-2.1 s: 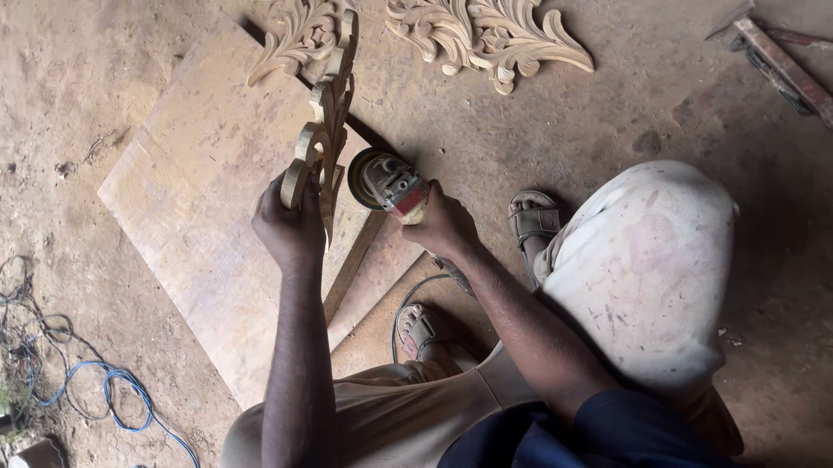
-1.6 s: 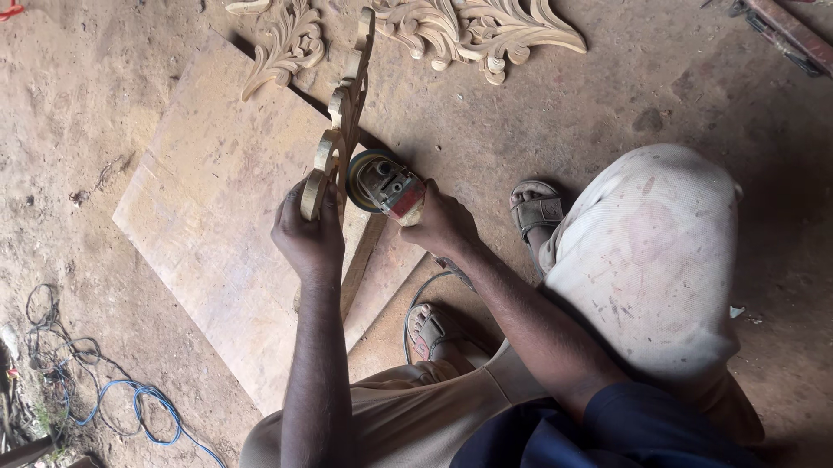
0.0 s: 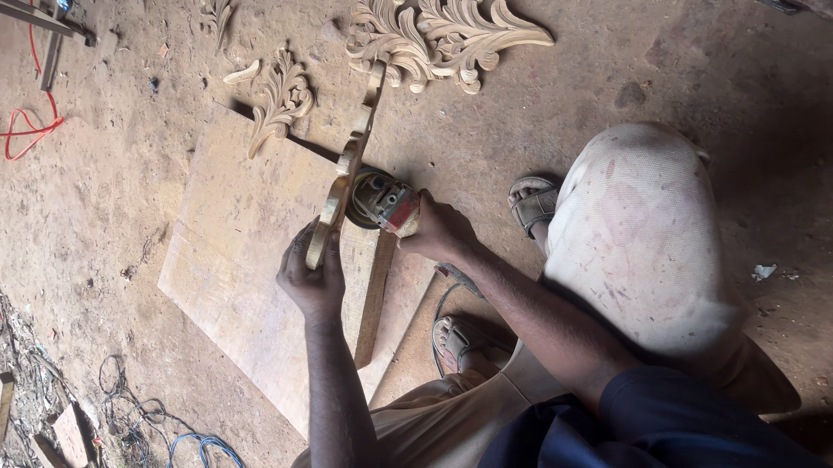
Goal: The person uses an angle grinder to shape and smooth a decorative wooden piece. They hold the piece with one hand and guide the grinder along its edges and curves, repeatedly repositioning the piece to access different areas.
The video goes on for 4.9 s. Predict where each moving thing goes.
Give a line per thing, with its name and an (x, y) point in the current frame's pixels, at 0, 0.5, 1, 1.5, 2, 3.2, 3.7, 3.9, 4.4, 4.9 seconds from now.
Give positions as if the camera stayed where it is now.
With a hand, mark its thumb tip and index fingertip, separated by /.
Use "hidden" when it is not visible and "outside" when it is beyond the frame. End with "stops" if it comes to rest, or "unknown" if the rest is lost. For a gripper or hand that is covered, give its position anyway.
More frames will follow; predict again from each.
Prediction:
carved wooden leaf ornament: (346, 166) (353, 175) (352, 182) (344, 177) (347, 238) (334, 305) (357, 269) (355, 267) (358, 265) (361, 263)
red corded angle grinder: (410, 221) (412, 222) (427, 219) (420, 222) (467, 195) (456, 221) (447, 252) (435, 262) stops
left hand: (331, 232)/(314, 224) (334, 240)/(316, 231) (329, 244)/(312, 237) (323, 241)/(304, 233) (315, 259)/(309, 245) (304, 304)/(296, 295) (318, 236)/(324, 237) (323, 241)/(326, 240) (333, 241)/(335, 242) (336, 238)/(338, 237)
right hand: (408, 246)/(421, 202) (409, 247)/(422, 203) (416, 232)/(432, 196) (413, 238)/(426, 200) (449, 204)/(451, 182) (442, 232)/(452, 197) (444, 272)/(450, 229) (438, 281)/(441, 241) (442, 277)/(440, 238) (442, 274)/(439, 236)

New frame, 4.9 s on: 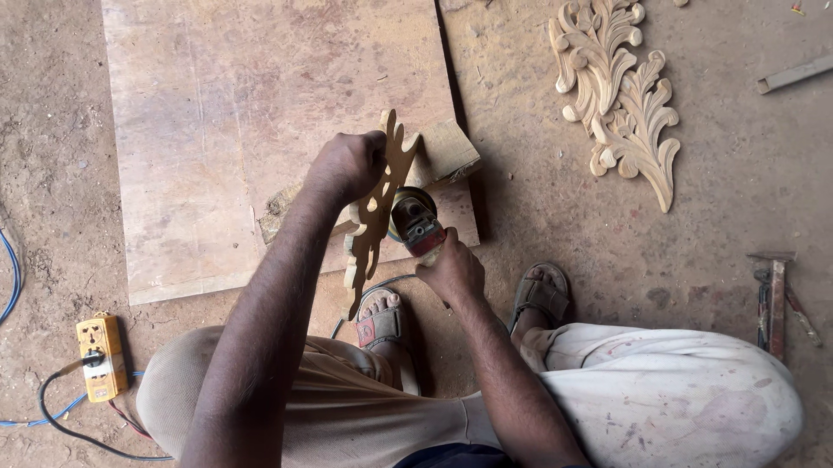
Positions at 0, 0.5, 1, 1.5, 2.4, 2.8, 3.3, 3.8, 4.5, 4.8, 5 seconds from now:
carved wooden leaf ornament: (379, 202) (382, 203) (363, 176) (310, 101) (264, 88) (273, 60) (288, 27) (265, 11) (321, 94) (345, 156) (350, 152)
red corded angle grinder: (428, 250) (432, 251) (442, 252) (502, 223) (513, 218) (514, 217) (527, 207) (540, 196) (538, 210) (518, 217) (502, 223)
left hand: (382, 156)/(381, 154) (386, 158)/(384, 156) (342, 123)/(347, 119) (221, 100)/(229, 93) (183, 92)/(183, 78) (189, 80)/(192, 61) (189, 75)/(190, 61) (192, 74)/(184, 66) (281, 96)/(278, 94) (356, 150)/(333, 132) (363, 144)/(335, 126)
right hand: (422, 272)/(447, 239) (420, 274)/(449, 242) (431, 274)/(459, 240) (483, 214)/(490, 199) (504, 205)/(512, 187) (507, 205)/(515, 186) (558, 191)/(529, 173) (576, 191)/(541, 170) (571, 203)/(537, 187) (547, 202)/(519, 189) (520, 207)/(502, 199)

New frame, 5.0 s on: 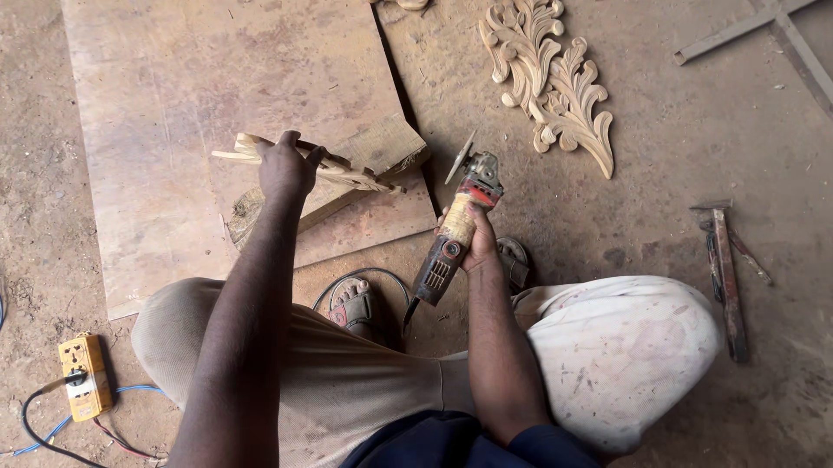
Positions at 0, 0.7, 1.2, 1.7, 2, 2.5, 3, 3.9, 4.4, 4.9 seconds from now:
carved wooden leaf ornament: (310, 161) (305, 162) (298, 166) (291, 165) (287, 165) (289, 167) (282, 163) (323, 178) stops
red corded angle grinder: (457, 221) (433, 243) (441, 243) (438, 235) (440, 231) (450, 232) (427, 215) (495, 209) (490, 195) (508, 194)
left hand: (322, 153)/(295, 138) (342, 155)/(315, 150) (344, 156)/(316, 151) (345, 150)/(317, 146) (343, 149)/(315, 145) (342, 147)/(315, 144) (342, 147)/(316, 144) (350, 221)/(336, 217) (456, 282)/(474, 247) (474, 270)/(464, 206)
right hand: (471, 203)/(456, 200) (424, 231)/(430, 220) (428, 230)/(438, 216) (427, 224)/(437, 210) (428, 220)/(438, 206) (436, 218)/(443, 204) (411, 212)/(427, 189) (494, 187)/(503, 177) (509, 165)/(496, 167) (533, 163)/(511, 161)

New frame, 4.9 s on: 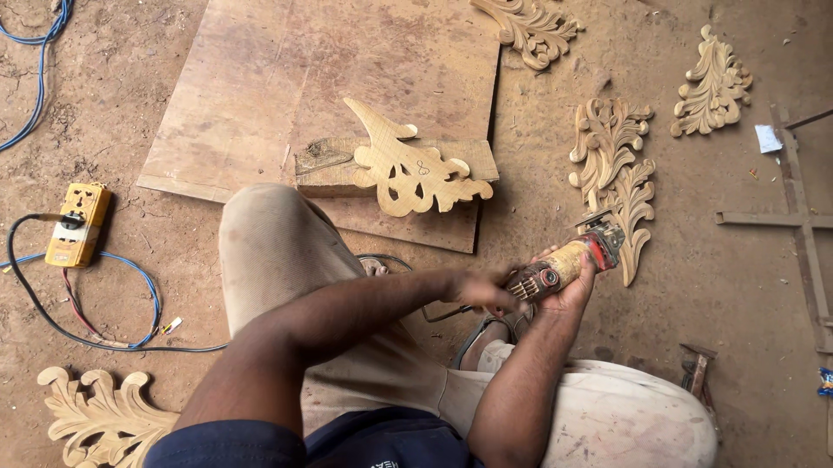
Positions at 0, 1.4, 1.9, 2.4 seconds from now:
red corded angle grinder: (562, 265) (301, 107) (198, 292) (246, 283)
left hand: (519, 311)/(525, 257) (321, 171)/(282, 131) (245, 329)/(205, 328) (282, 315)/(238, 312)
right hand: (588, 252)/(567, 242) (688, 237)/(759, 229) unknown

